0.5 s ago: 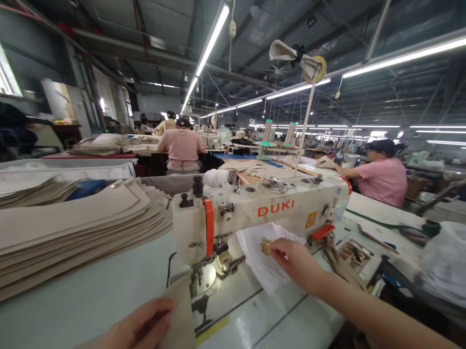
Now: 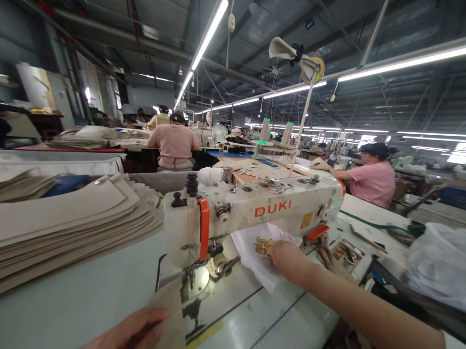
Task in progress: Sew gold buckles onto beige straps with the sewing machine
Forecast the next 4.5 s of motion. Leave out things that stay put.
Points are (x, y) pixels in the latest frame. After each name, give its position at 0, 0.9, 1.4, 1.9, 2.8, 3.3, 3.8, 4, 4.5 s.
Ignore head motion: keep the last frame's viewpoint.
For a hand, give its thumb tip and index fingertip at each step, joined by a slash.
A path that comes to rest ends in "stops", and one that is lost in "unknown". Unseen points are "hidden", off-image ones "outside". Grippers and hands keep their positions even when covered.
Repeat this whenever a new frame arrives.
gold buckle: hidden (197, 315) (174, 322) (174, 317) (169, 329) (165, 339) (164, 331) stops
short beige strap: hidden hidden (165, 329) (168, 324) (157, 337) (161, 346) (168, 333) (170, 326) (171, 329)
right hand: (276, 256)/(271, 262) (201, 311)/(202, 307) (173, 325)/(169, 318) (179, 320)/(165, 325) (162, 330)/(174, 329) (160, 340)/(172, 336) (177, 338)/(172, 338) (183, 329)/(178, 336) (177, 330)/(177, 337)

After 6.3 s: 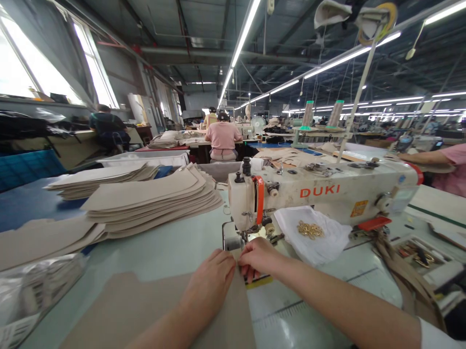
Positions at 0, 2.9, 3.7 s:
beige fabric panel: (160, 312) (205, 273) (160, 312)
right hand: (234, 265)/(240, 267) (257, 300)/(259, 295) (245, 279)/(239, 276)

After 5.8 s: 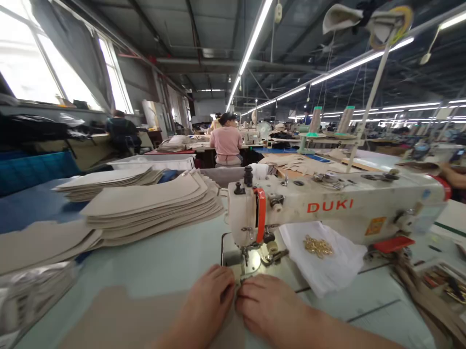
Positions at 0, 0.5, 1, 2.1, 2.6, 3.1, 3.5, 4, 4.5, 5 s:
beige fabric panel: (154, 322) (154, 326) (163, 318) (163, 317) (164, 305) (166, 296) (156, 323) (179, 294) (184, 286) (177, 296)
right hand: (238, 320)/(240, 311) (242, 321)/(242, 316) (243, 318)/(244, 314) (243, 312)/(241, 305) (231, 289)/(244, 291) (235, 298)/(244, 296) (242, 306)/(245, 302) (252, 286)/(251, 284) (252, 279)/(252, 280) (251, 291)/(248, 285)

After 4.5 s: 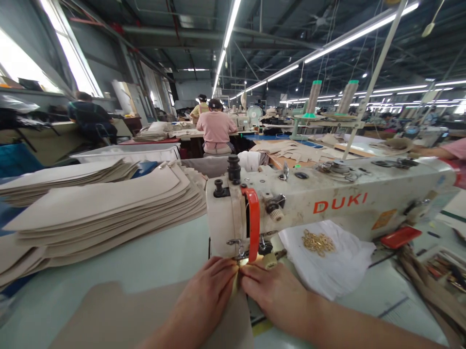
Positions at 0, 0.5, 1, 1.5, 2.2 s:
beige fabric panel: (154, 317) (145, 333) (149, 328) (156, 309) (155, 312)
left hand: (236, 276)/(245, 270) (232, 282)/(245, 273) (229, 292)/(242, 273) (230, 290)/(238, 270) (230, 287)/(238, 269)
right hand: (245, 291)/(244, 292) (244, 305)/(240, 299) (243, 311)/(244, 307) (242, 304)/(246, 302) (242, 305)/(245, 302)

